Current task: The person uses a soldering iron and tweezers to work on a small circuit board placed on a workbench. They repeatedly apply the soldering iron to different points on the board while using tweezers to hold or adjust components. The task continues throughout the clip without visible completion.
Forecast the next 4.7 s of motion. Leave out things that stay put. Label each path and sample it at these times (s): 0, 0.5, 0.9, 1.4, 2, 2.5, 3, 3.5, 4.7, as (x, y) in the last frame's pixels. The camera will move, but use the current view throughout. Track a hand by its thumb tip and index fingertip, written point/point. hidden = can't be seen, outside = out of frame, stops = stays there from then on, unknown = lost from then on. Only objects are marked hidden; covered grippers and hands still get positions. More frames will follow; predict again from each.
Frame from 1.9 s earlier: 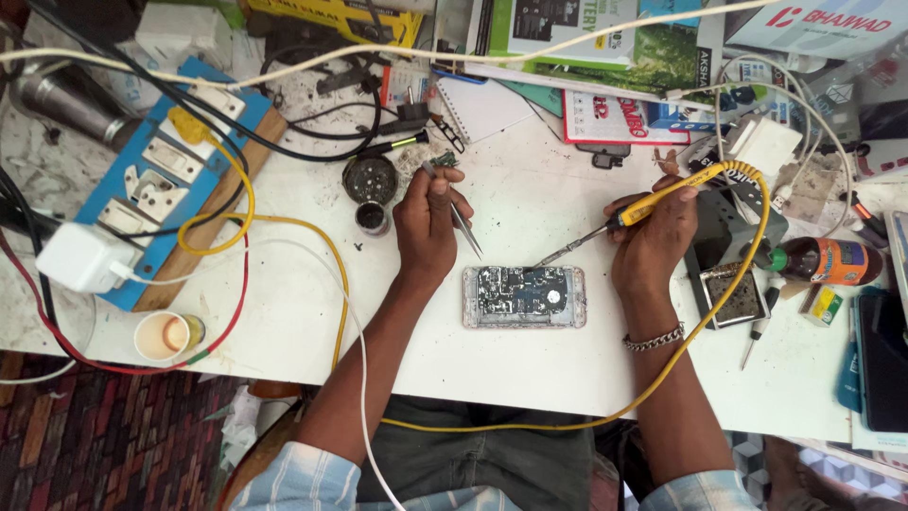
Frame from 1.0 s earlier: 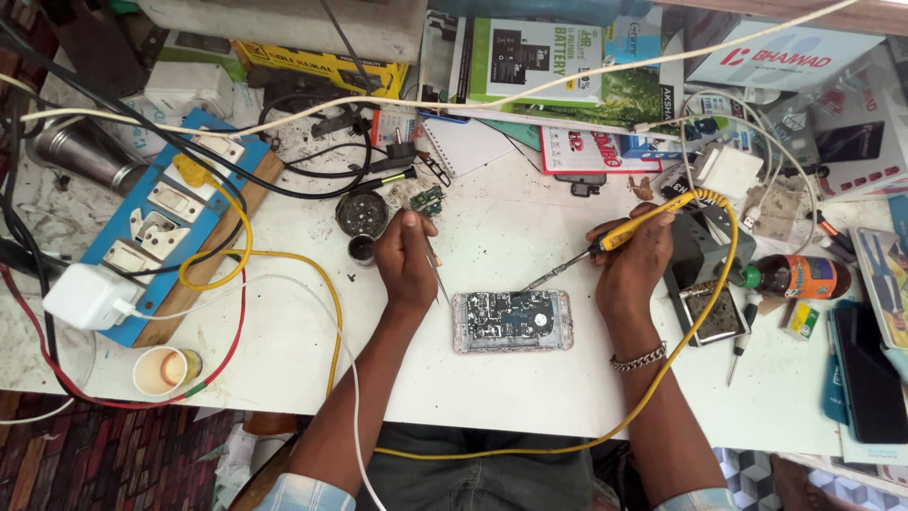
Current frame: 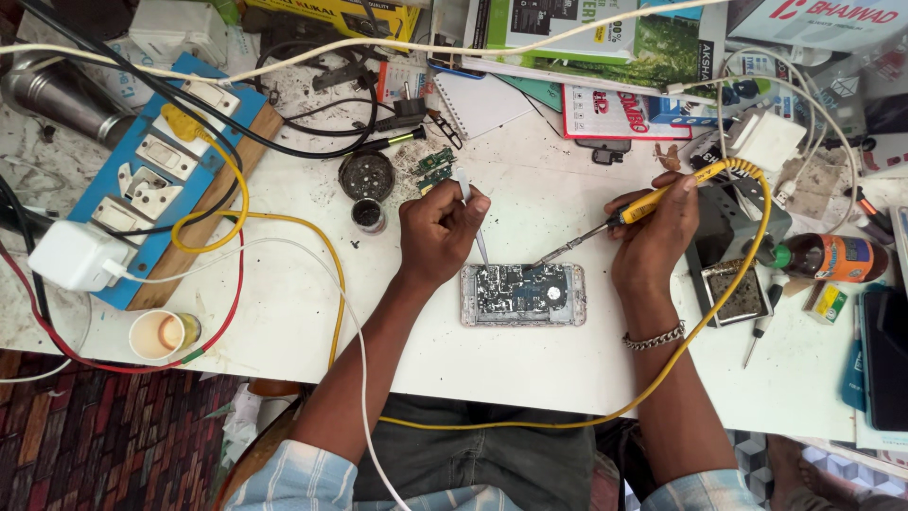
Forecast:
yellow soldering iron: (627, 214) (625, 215) (626, 215) (626, 214) (599, 215) stops
left hand: (485, 199)/(472, 217) (484, 196)/(478, 202) (477, 193)/(472, 193) (478, 197)/(462, 218) (479, 194)/(472, 207) (479, 194)/(471, 207) (473, 192)/(468, 206) (467, 189)/(457, 210) (473, 189)/(459, 211)
right hand: (695, 179)/(658, 183) (690, 177)/(655, 185) (691, 177)/(657, 185) (691, 183)/(661, 181) (647, 196)/(624, 185) stops

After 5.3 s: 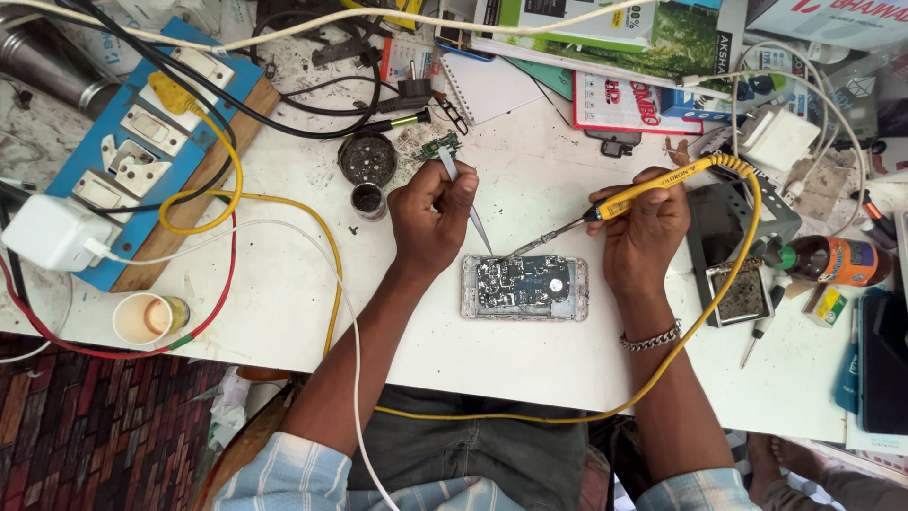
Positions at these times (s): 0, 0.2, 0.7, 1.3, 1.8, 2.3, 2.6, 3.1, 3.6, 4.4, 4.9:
metal tweezers: (467, 202) (468, 201) (466, 201) (467, 203) (468, 203) (474, 201) (473, 199) (448, 221) (450, 190) (459, 195) (461, 201)
left hand: (473, 177)/(469, 185) (476, 176)/(466, 192) (474, 175)/(459, 199) (473, 175)/(459, 200) (479, 177)/(461, 205) (483, 177)/(463, 201) (477, 177)/(475, 190) (447, 182)/(450, 201) (437, 154)/(460, 169) (455, 163)/(468, 167) (479, 178)/(482, 184)

